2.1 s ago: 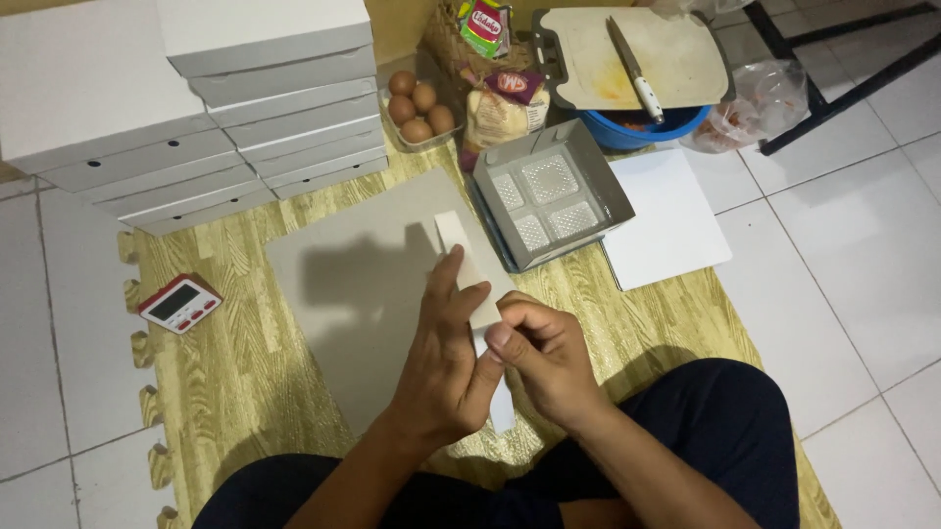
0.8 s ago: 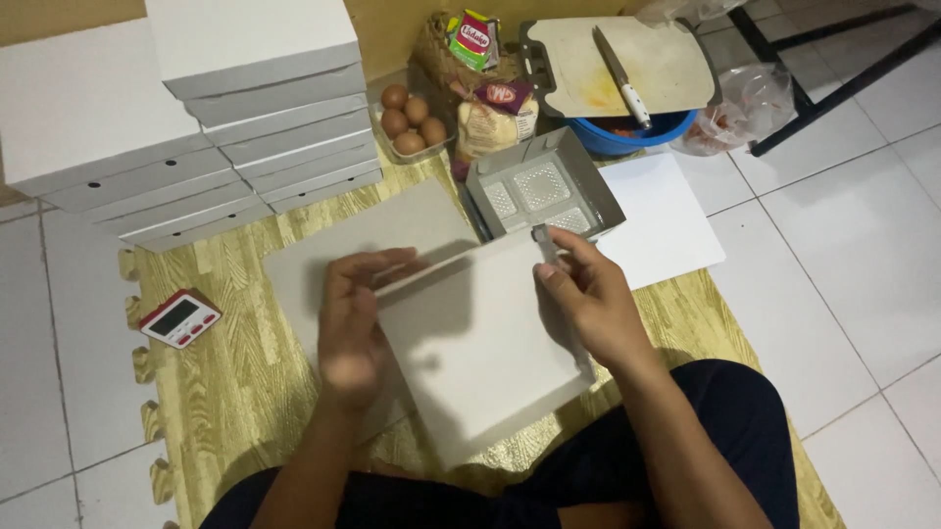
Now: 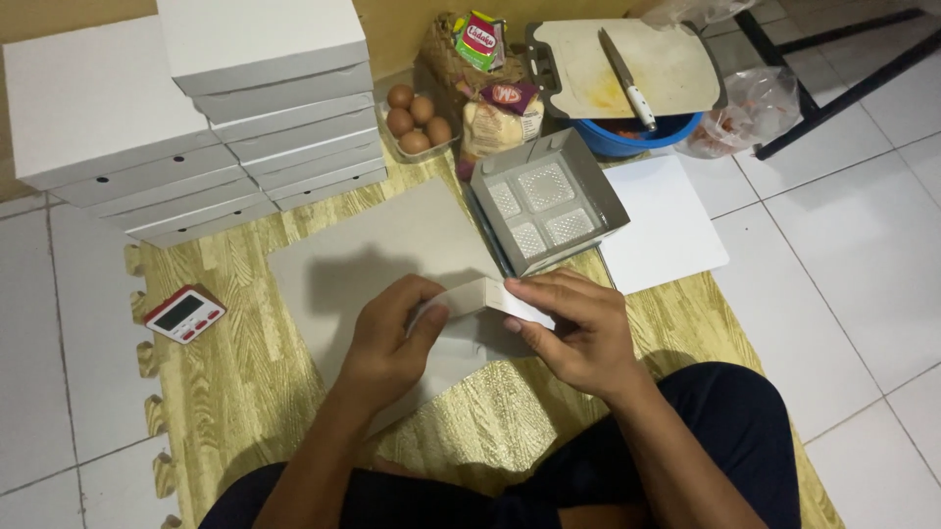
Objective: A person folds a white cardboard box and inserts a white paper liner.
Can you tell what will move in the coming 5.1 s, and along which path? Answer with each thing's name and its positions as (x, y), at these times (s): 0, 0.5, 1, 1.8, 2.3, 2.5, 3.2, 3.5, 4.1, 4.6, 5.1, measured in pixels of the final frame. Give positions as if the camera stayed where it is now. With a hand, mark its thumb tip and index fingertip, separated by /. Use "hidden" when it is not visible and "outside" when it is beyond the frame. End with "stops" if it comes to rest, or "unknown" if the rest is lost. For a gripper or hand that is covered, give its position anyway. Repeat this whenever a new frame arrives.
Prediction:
white cardboard box lid: (473, 331) (476, 371) (472, 382) (477, 384) (454, 284) (453, 285) (482, 306) (448, 276) (430, 257) (411, 247) (406, 246)
left hand: (443, 309)/(452, 307) (447, 318)/(471, 332) (445, 306)/(472, 309) (457, 311)/(469, 274) (387, 285)/(362, 246) (389, 286)/(367, 246) (413, 296)/(402, 258) (382, 283)/(356, 247) (319, 271)/(323, 248) (338, 277)/(293, 260) (338, 271)/(330, 247)
right hand: (509, 319)/(507, 288) (509, 319)/(491, 302) (494, 330)/(477, 313) (507, 308)/(493, 294) (601, 245)/(587, 204) (567, 266)/(538, 251) (584, 257)/(566, 254) (563, 255)/(534, 260) (549, 275)/(533, 287) (539, 257)/(521, 262) (522, 286)/(515, 256)

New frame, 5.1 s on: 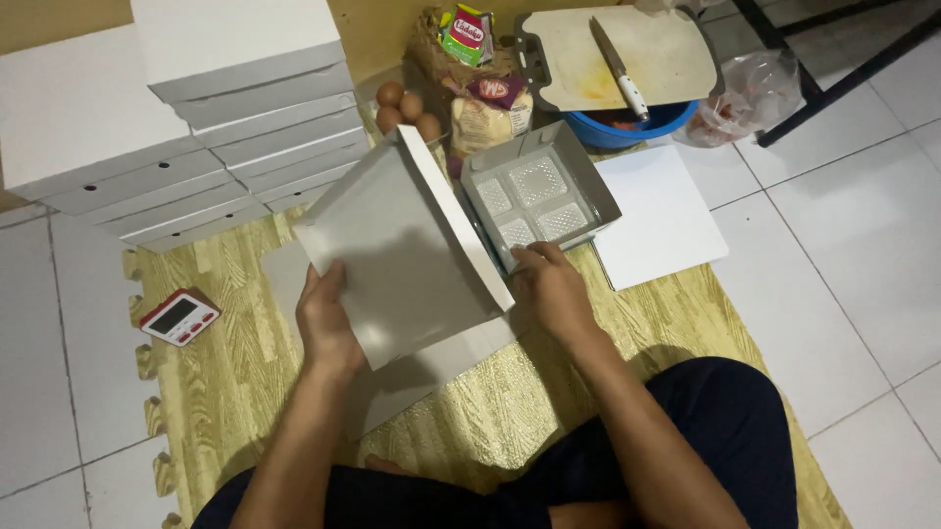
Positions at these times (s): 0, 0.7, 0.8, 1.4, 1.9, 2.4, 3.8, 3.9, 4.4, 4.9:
white cardboard box lid: (401, 245) (386, 243) (402, 254) (478, 259) (424, 226) (428, 297) (452, 336) stops
cardboard box base with plastic compartment tray: (540, 193) (446, 339) (454, 339) (396, 354) (396, 354) (396, 354) hidden hidden hidden hidden
left hand: (333, 271)/(326, 247) (333, 262)/(344, 246) (343, 263)/(360, 255) (401, 256)/(379, 254) (306, 259)/(313, 253) (347, 246)/(353, 255) (378, 287)/(385, 286) (382, 287)/(387, 284) stops
right hand: (520, 284)/(512, 254) (405, 403)/(387, 387) (401, 398)/(397, 399) (485, 316)/(446, 333) (498, 271)/(488, 265) (490, 308)/(497, 301) (496, 262)/(492, 264) (496, 261)/(491, 264) (491, 260)/(489, 261) (490, 260)/(492, 256)

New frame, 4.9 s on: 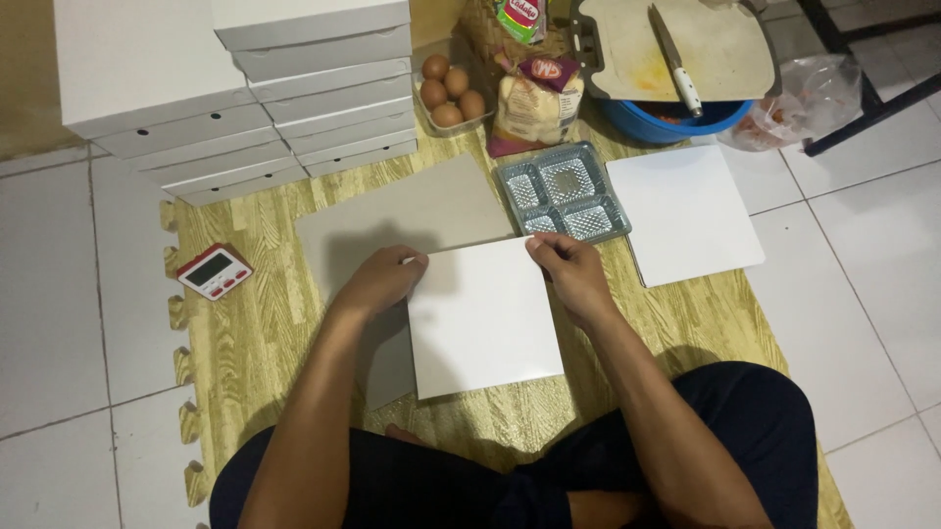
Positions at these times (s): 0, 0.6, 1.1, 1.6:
white cardboard box lid: (482, 317) (485, 319) (479, 317) (459, 227)
cardboard box base with plastic compartment tray: hidden hidden (484, 351) (466, 263)
left hand: (421, 262)/(416, 261) (420, 261)/(412, 261) (423, 262)/(404, 293) (419, 256)/(401, 273)
right hand: (529, 244)/(530, 240) (534, 247)/(530, 250) (517, 287)/(537, 279) (529, 253)/(535, 252)

